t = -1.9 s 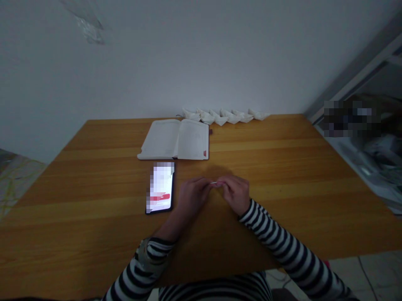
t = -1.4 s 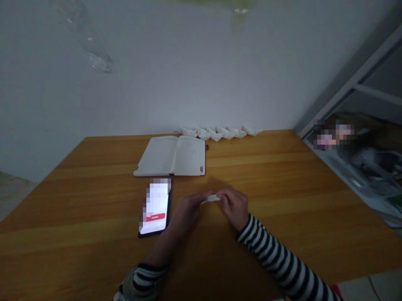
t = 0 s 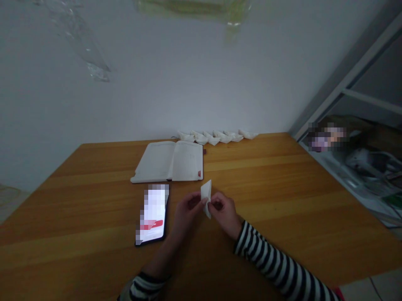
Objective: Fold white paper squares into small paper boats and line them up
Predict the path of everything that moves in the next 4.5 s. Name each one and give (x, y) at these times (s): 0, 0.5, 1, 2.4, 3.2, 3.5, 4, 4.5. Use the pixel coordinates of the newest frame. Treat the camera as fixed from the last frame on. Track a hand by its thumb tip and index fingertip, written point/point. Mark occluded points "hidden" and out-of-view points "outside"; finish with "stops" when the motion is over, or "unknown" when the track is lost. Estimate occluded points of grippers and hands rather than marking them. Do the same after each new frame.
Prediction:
left hand: (207, 201)/(206, 196) (201, 197)/(203, 199) (206, 199)/(210, 202) (206, 210)/(211, 208) (207, 207)/(207, 194) (210, 210)/(205, 196) (208, 210)/(204, 202) (202, 212)/(207, 204)
right hand: (207, 203)/(211, 206) (207, 201)/(208, 200) (210, 200)/(210, 200) (207, 207)/(207, 189) (207, 207)/(206, 189) (206, 210)/(207, 195) (205, 211)/(206, 202) (205, 215)/(207, 211)

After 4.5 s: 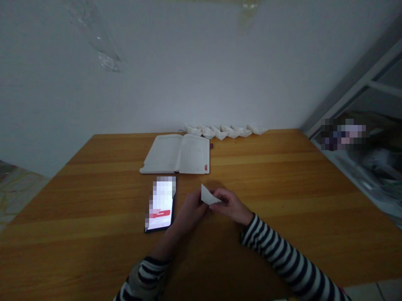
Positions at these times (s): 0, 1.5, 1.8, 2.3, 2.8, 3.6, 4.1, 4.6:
white paper boat: (209, 196) (205, 194) (212, 199) (214, 203) (214, 202) (212, 187) (214, 187) (245, 127)
left hand: (208, 204)/(213, 198) (206, 188)/(206, 184) (212, 192)/(207, 183) (216, 193)/(210, 186) (216, 195)/(210, 188) (210, 189)/(206, 182) (208, 187)/(204, 182) (203, 184)/(204, 182)
right hand: (211, 208)/(213, 204) (213, 202)/(212, 200) (215, 196)/(215, 186) (213, 204)/(212, 188) (212, 204)/(214, 188) (217, 194)/(221, 188) (216, 191)/(214, 187) (249, 125)/(249, 128)

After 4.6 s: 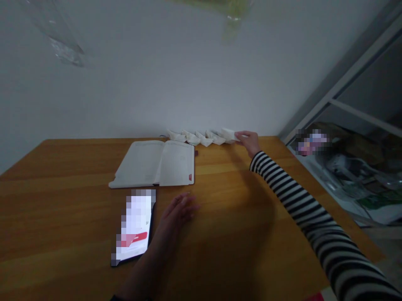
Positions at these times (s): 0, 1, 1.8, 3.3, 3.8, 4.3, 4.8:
white paper boat: (230, 135) (224, 135) (224, 133) hidden (201, 192) (196, 197) (197, 203)
white paper boat: (229, 140) (229, 140) (229, 140) hidden (202, 207) (197, 210) (196, 215)
left hand: (187, 198)/(188, 195) (190, 203)/(189, 198) (193, 207)/(192, 202) (196, 208)/(195, 205) (192, 206)/(191, 198) (191, 206)/(194, 203) (192, 218)/(192, 205)

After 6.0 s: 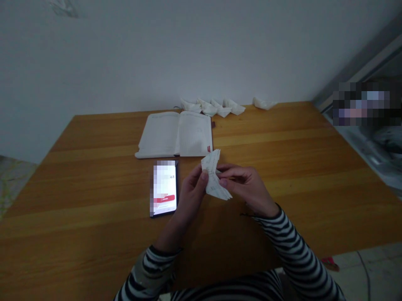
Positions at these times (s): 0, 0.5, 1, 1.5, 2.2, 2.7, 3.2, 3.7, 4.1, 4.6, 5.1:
white paper boat: (211, 163) (212, 162) (209, 168) (251, 94) (244, 105) stops
white paper boat: (218, 189) (220, 186) (211, 180) (255, 100) (246, 107) stops
left hand: (207, 172)/(213, 162) (210, 173)/(215, 163) (206, 172)/(209, 164) (208, 171)/(211, 163) (204, 172)/(202, 166) (193, 168)/(185, 161) (198, 168)/(190, 162) (197, 169)/(190, 162) (195, 170)/(188, 162) (196, 169)/(189, 162) (189, 167)/(181, 158)
right hand: (219, 183)/(218, 179) (222, 175)/(217, 172) (210, 181)/(205, 178) (259, 95)/(255, 94) (218, 117)/(217, 112) (192, 153)/(187, 146) (177, 153)/(187, 149) (176, 151)/(185, 147) (173, 153)/(181, 140) (175, 153)/(182, 140) (197, 140)/(194, 142)

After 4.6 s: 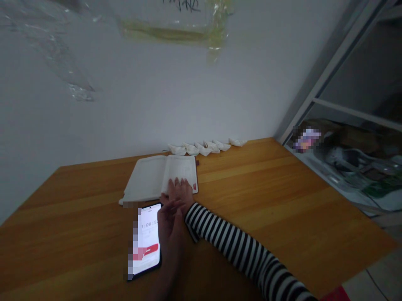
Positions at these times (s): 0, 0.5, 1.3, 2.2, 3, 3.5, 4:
white paper square: (178, 174) (184, 174) (198, 212) (192, 205) (195, 214) (195, 208) (197, 196)
left hand: (181, 209)/(175, 203) (174, 208)/(167, 200) (189, 221)/(200, 215) (173, 213)/(182, 209) (183, 219)/(193, 218) (172, 214)/(181, 212) (187, 221)/(196, 215)
right hand: (162, 195)/(170, 180) (184, 180)/(181, 181) (206, 216)/(198, 218) (208, 208)/(200, 209) (202, 217)/(198, 219) (214, 203)/(211, 205) (204, 203)/(197, 204)

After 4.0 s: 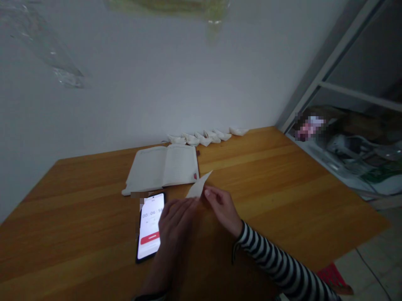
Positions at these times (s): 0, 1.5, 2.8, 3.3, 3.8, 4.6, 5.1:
white paper square: (199, 186) (199, 213) (186, 190) (196, 193) (195, 195) (197, 195) (200, 195)
left hand: (190, 209)/(199, 203) (178, 197)/(183, 201) (162, 193)/(161, 194) (209, 211)/(207, 192) (201, 208)/(203, 192) (206, 211)/(205, 191) (205, 207)/(203, 190)
right hand: (206, 192)/(199, 193) (208, 199)/(206, 201) (218, 184)/(214, 181) (209, 192)/(200, 189) (205, 208)/(193, 200) (206, 201)/(198, 198) (208, 197)/(203, 201)

